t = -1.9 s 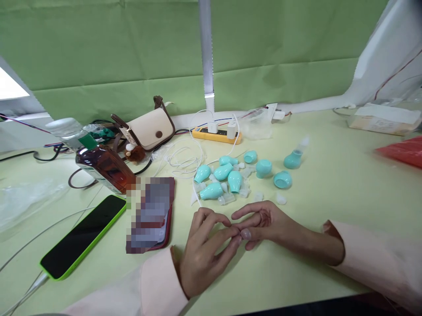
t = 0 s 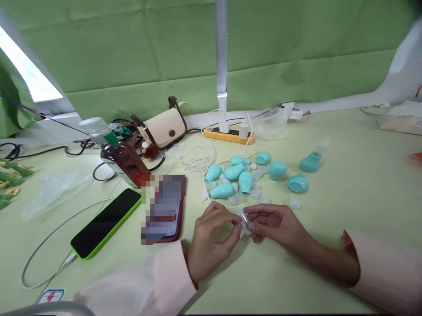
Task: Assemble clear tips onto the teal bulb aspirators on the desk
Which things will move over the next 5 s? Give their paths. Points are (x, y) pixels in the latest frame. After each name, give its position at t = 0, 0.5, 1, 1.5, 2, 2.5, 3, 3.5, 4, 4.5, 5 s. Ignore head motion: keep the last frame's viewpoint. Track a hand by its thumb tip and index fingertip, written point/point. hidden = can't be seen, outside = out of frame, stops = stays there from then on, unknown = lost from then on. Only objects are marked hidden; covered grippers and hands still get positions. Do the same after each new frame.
teal aspirator bulb: (246, 182) (246, 182) (246, 182) (246, 182) (246, 182) (246, 182) (247, 181) (251, 181) (260, 217) (256, 233) (249, 234)
clear plastic connector tube: (245, 219) (243, 221) (245, 225) (227, 209) (229, 209) (230, 212) (236, 218) (231, 209) (228, 211) (227, 226) (227, 227)
left hand: (241, 225)/(247, 226) (248, 228)/(239, 211) (251, 233)/(249, 227) (239, 218)/(237, 210) (237, 216)/(234, 209) (237, 218)/(235, 208) (242, 226)/(240, 213) (237, 218)/(231, 199) (233, 211)/(221, 202) (226, 211)/(226, 233) (226, 210)/(220, 233)
right hand: (248, 227)/(242, 214) (250, 230)/(239, 216) (252, 237)/(239, 218) (255, 216)/(248, 207) (255, 205)/(243, 193) (249, 205)/(240, 187) (250, 190)/(251, 188) (252, 192)/(252, 176) (254, 228)/(262, 210) (251, 246)/(249, 226) (249, 244)/(239, 237)

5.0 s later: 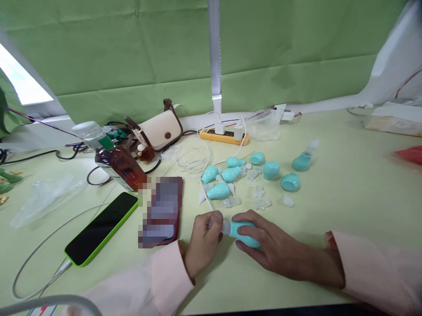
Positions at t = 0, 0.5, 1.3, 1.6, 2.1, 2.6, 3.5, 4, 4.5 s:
teal aspirator bulb: (245, 233) (246, 230) (250, 235) (251, 235) (250, 236) (252, 235) (248, 238) (243, 227) (217, 225)
clear plastic connector tube: (224, 227) (223, 226) (227, 231) (229, 232) (229, 232) (229, 233) (226, 219) (225, 211) (224, 209)
left hand: (223, 211)/(217, 234) (222, 211)/(218, 235) (224, 217)/(219, 240) (225, 219)/(218, 239) (227, 224)/(221, 244) (221, 218)/(218, 239) (227, 223)/(221, 243) (234, 220)/(230, 216) (223, 216)/(226, 210)
right hand: (245, 243)/(235, 236) (241, 239)/(236, 222) (244, 245)/(239, 223) (243, 240)/(238, 226) (238, 220)/(244, 233) (243, 245)/(237, 222) (236, 220)/(243, 234) (243, 232)/(235, 219) (250, 194)/(246, 184)

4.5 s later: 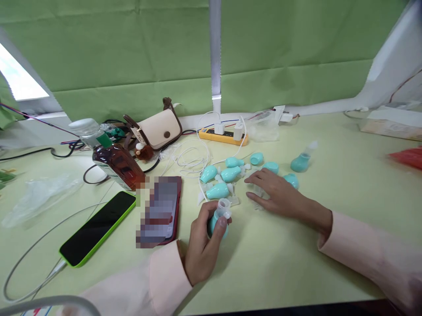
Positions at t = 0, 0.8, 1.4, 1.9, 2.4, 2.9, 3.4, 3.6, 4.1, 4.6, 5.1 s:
teal aspirator bulb: (218, 225) (220, 228) (220, 231) (220, 232) (223, 234) (223, 235) (224, 235) (224, 237) (227, 239) stops
clear plastic connector tube: (224, 209) (234, 215) (234, 218) (235, 220) (237, 224) (237, 225) (238, 227) (238, 228) (241, 232) stops
translucent white nozzle tip: hidden hidden hidden hidden (246, 186) (246, 216) (247, 218) (247, 219) (251, 225) (250, 228) (250, 229)
left hand: (223, 216)/(226, 209) (232, 222)/(231, 213) (233, 225)/(233, 217) (234, 227)/(234, 220) (241, 233)/(237, 224) (247, 234)/(243, 228) (247, 236)/(245, 221) (247, 237)/(249, 221) (244, 238)/(248, 235) (245, 239)/(248, 242) (247, 242)/(251, 237)
right hand: (249, 194)/(245, 184) (241, 202)/(235, 197) (251, 191)/(240, 192) (250, 187)/(248, 191) (254, 192)/(243, 190) (255, 213)/(253, 210) (255, 222)/(248, 214) (255, 223)/(247, 215) (259, 232)/(249, 227) (261, 232)/(254, 238) (255, 239)/(249, 235)

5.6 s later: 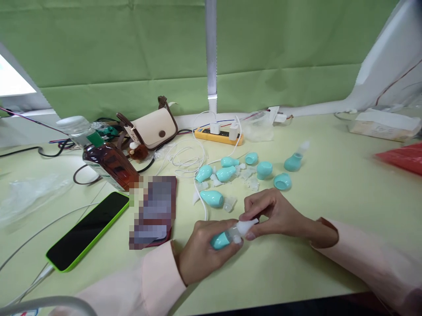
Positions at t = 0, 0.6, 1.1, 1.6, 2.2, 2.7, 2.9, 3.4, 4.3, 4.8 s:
teal aspirator bulb: (221, 241) (285, 158) (277, 162) stops
clear plastic connector tube: (235, 233) (307, 143) (282, 152) stops
translucent white nozzle tip: (246, 227) (321, 132) (285, 145) stops
clear plastic connector tube: hidden (262, 199) (262, 199) (262, 199) (262, 199) (254, 209) (235, 224) (227, 221) (224, 219) (223, 217)
left hand: (242, 242)/(246, 231) (237, 240)/(241, 226) (234, 238)/(242, 237) (234, 238)/(242, 238) (235, 237)/(242, 240) (235, 234)/(240, 228) (236, 233)/(236, 216) (233, 228)/(233, 216) (232, 225)/(231, 214) (232, 222)/(230, 207)
right hand: (248, 238)/(239, 221) (324, 123)/(319, 122) (286, 140)/(287, 139) (286, 139)/(289, 135) (254, 204)/(246, 197) (257, 213)/(247, 207) (242, 231)/(234, 220) (238, 189)/(230, 182) (236, 195)/(235, 196) (238, 214)/(234, 211)

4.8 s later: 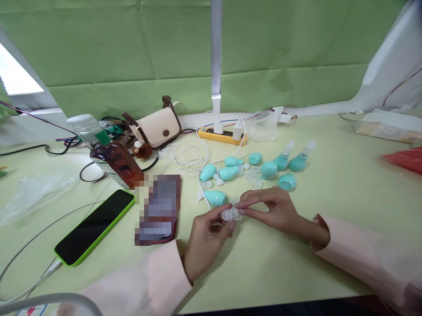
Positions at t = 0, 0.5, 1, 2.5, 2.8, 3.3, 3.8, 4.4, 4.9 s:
clear plastic connector tube: (229, 215) (229, 214) (229, 215) (228, 219) (227, 218) (231, 216) (233, 225) (230, 224) (229, 221)
left hand: (237, 221)/(235, 206) (239, 222)/(236, 207) (239, 222)/(236, 210) (240, 226)/(236, 216) (237, 224)/(234, 214) (237, 225)/(238, 212) (241, 230)/(239, 220) (235, 228)/(237, 218) (236, 226)/(238, 214)
right hand: (243, 213)/(239, 210) (244, 217)/(240, 210) (248, 221)/(239, 219) (244, 225)/(240, 214) (243, 228)/(240, 214) (239, 222)/(234, 212) (241, 229)/(235, 219) (263, 174)/(258, 166) (270, 173)/(263, 165)

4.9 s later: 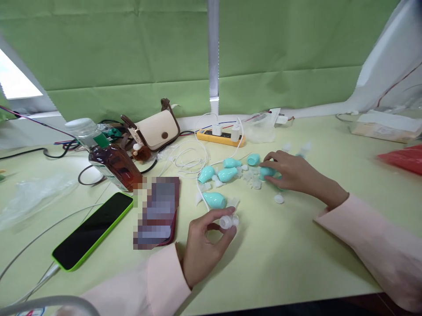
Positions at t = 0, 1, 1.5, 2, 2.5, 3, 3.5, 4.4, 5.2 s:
teal aspirator bulb: (266, 171) (247, 214) (244, 221) (243, 224) (241, 225) (241, 227) (245, 214) (213, 219) (218, 219)
clear plastic connector tube: (228, 222) (229, 233) (222, 231) (222, 232) (221, 231) (222, 231) (221, 211) (218, 204) (223, 205)
left hand: (235, 228)/(237, 215) (225, 219)/(226, 247) (219, 212)/(221, 234) (222, 223)/(223, 227) (216, 221)/(222, 224) (216, 221)/(223, 231) (229, 224)/(227, 227) (218, 212)/(219, 206) (226, 215)/(226, 207)
right hand: (268, 174)/(261, 166) (259, 227)/(248, 204) (258, 237)/(250, 220) (256, 243)/(248, 216) (248, 240)/(249, 222) (243, 228)/(250, 222) (247, 212)/(251, 211) (247, 206)/(235, 194) (265, 172)/(256, 169)

